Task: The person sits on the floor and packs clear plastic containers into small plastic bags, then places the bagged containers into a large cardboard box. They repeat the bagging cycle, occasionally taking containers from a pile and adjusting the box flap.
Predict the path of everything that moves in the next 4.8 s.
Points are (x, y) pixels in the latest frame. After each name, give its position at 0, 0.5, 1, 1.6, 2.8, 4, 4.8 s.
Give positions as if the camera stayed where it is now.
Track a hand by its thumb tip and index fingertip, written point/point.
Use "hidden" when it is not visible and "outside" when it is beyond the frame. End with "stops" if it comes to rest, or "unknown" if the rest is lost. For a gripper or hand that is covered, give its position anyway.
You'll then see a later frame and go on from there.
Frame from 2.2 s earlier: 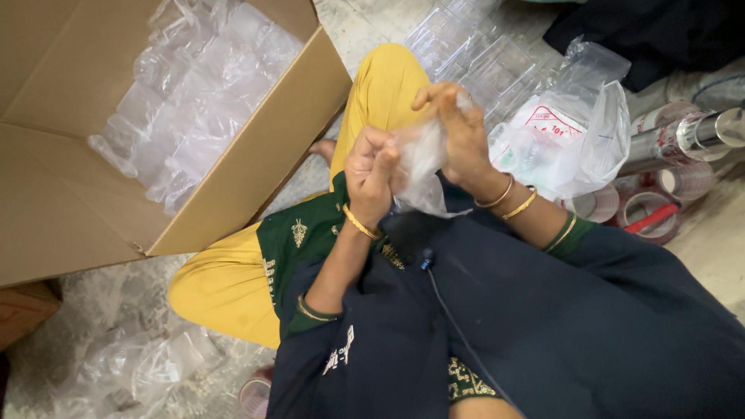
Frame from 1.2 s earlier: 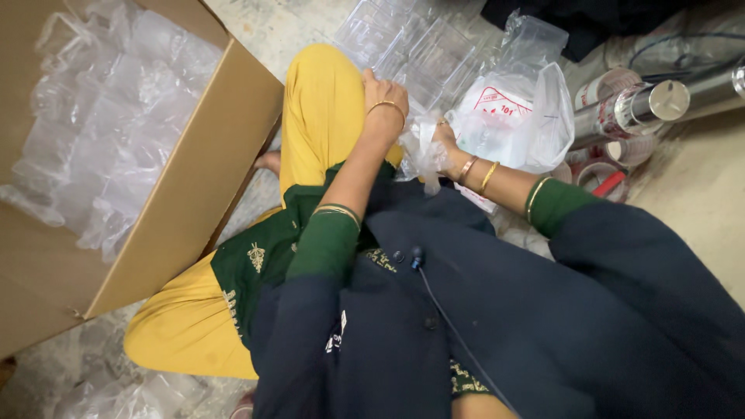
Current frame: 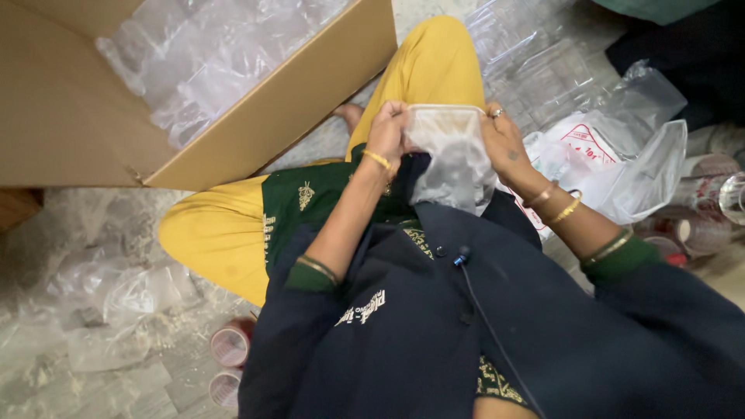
small clear plastic bag: (449, 161) (475, 198) outside hidden hidden hidden hidden
clear plastic container: (446, 137) (473, 217) outside hidden hidden hidden hidden
small clear plastic bag: hidden hidden (497, 113) (480, 130) (504, 98) (454, 140) (430, 99)
clear plastic container: hidden hidden hidden hidden hidden (450, 114) (425, 116)
left hand: (411, 110)/(410, 111) (449, 198)/(469, 168) outside (468, 53)/(466, 16) (491, 34)/(488, 30) (413, 81)/(411, 82) (376, 91)/(387, 63)
right hand: (481, 117)/(476, 120) (465, 109)/(461, 110) (542, 79)/(552, 55) (536, 67)/(531, 73) (548, 30)/(553, 30) (491, 69)/(482, 86) (501, 62)/(507, 41)

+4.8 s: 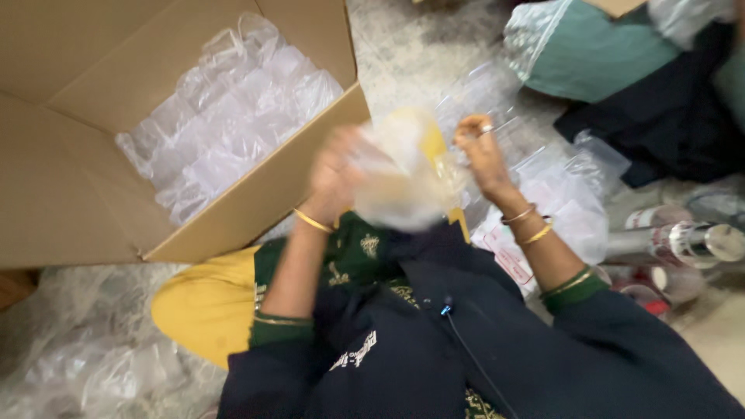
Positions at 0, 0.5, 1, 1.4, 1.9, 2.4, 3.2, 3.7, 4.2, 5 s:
small clear plastic bag: (402, 172) (254, 62) hidden hidden hidden hidden hidden hidden hidden hidden
clear plastic container: (398, 186) (251, 60) hidden hidden hidden hidden hidden hidden hidden hidden
small clear plastic bag: hidden (448, 176) (442, 156) (444, 142) (460, 148) (476, 138) (492, 153) (473, 204) (459, 149) (461, 132)
left hand: (354, 168)/(363, 145) (249, 37)/(238, 38) (292, 15)/(276, 5) (448, 117)/(451, 109) (456, 128)/(449, 131) (487, 146)/(469, 143) (489, 177)/(483, 172) (433, 195)/(442, 179) (448, 103)/(446, 108) (445, 89)/(446, 89)
right hand: (460, 140)/(462, 124) (463, 152)/(472, 118) (468, 122)/(472, 116) (465, 121)/(472, 115) (476, 137)/(493, 128) (496, 146)/(528, 146) (509, 144)/(503, 155) (516, 185)/(526, 174) (464, 145)/(467, 139) (483, 118)/(476, 122)

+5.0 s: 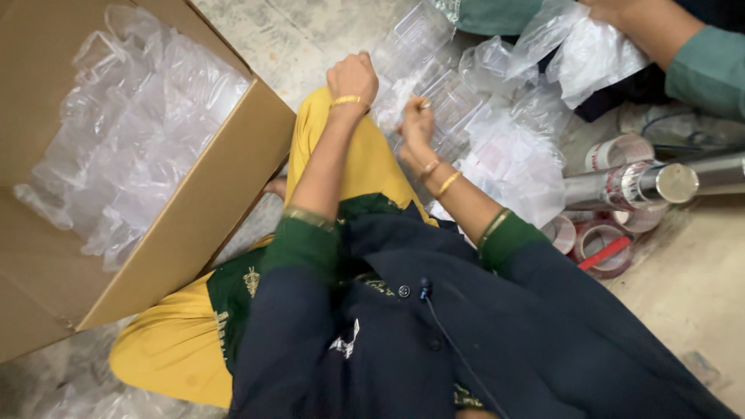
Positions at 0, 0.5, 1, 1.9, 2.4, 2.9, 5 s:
small clear plastic bag: (393, 105) (347, 187) (357, 191) (352, 237) hidden hidden hidden
clear plastic container: (393, 81) (339, 153) (353, 172) (356, 259) hidden hidden hidden
large translucent plastic bag: (514, 169) (514, 169) (514, 169) (514, 169) (514, 169) (514, 169) (492, 149)
left hand: (364, 59)/(366, 58) (311, 174)/(302, 165) (315, 171)/(315, 169) (336, 259)/(339, 204) unknown
right hand: (413, 85)/(407, 91) (383, 144)/(385, 148) (380, 139)/(379, 147) (354, 140)/(358, 143) (313, 183)/(311, 178) (310, 180)/(309, 173) (474, 157)/(511, 132)

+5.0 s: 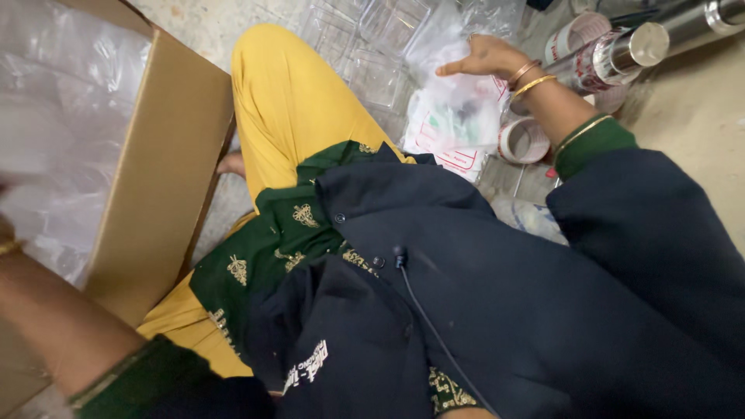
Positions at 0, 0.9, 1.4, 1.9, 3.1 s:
clear plastic bag with contents: hidden hidden (342, 128) (279, 87) hidden
left hand: (74, 177)/(10, 156) (9, 106)/outside (270, 154)/(201, 78) (63, 123)/(24, 112) outside
right hand: (435, 76)/(468, 40) (492, 199)/(460, 170) (373, 167)/(332, 94) (288, 130)/(267, 68) (451, 15)/outside

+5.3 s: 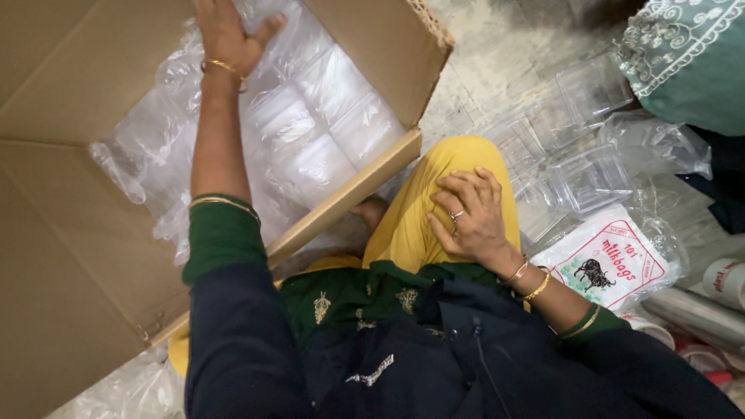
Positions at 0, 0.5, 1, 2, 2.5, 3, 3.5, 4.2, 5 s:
right hand: (430, 215)/(435, 196) (425, 214)/(427, 196) (418, 214)/(420, 199) (678, 242)/(672, 240) (646, 249)/(641, 236) (649, 258)/(656, 242) (667, 259)/(675, 257) unknown

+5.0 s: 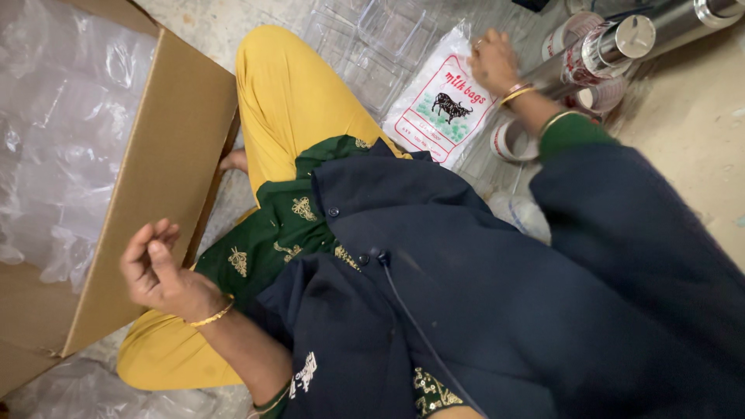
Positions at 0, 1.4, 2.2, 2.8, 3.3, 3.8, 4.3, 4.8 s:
white milk bags packet with cow print: (447, 105) (484, 59) (490, 82) (478, 78) (469, 92) (476, 138) (442, 120) (407, 142)
thin whitish plastic bags: hidden hidden hidden hidden (440, 58) (417, 108) (308, 126) (288, 144)
left hand: (153, 241)/(149, 229) (228, 181)/(228, 167) (461, 68)/(453, 59) (439, 69)/(433, 62) (431, 74)/(428, 65) (389, 80)/(392, 80) (227, 101)/(229, 101) (229, 133)/(225, 126)
right hand: (461, 55)/(468, 50) outside (472, 44)/(472, 63) (463, 63)/(458, 57) (453, 90)/(445, 86) (455, 145)/(449, 139) (458, 166)/(460, 149) (417, 172)/(421, 150)

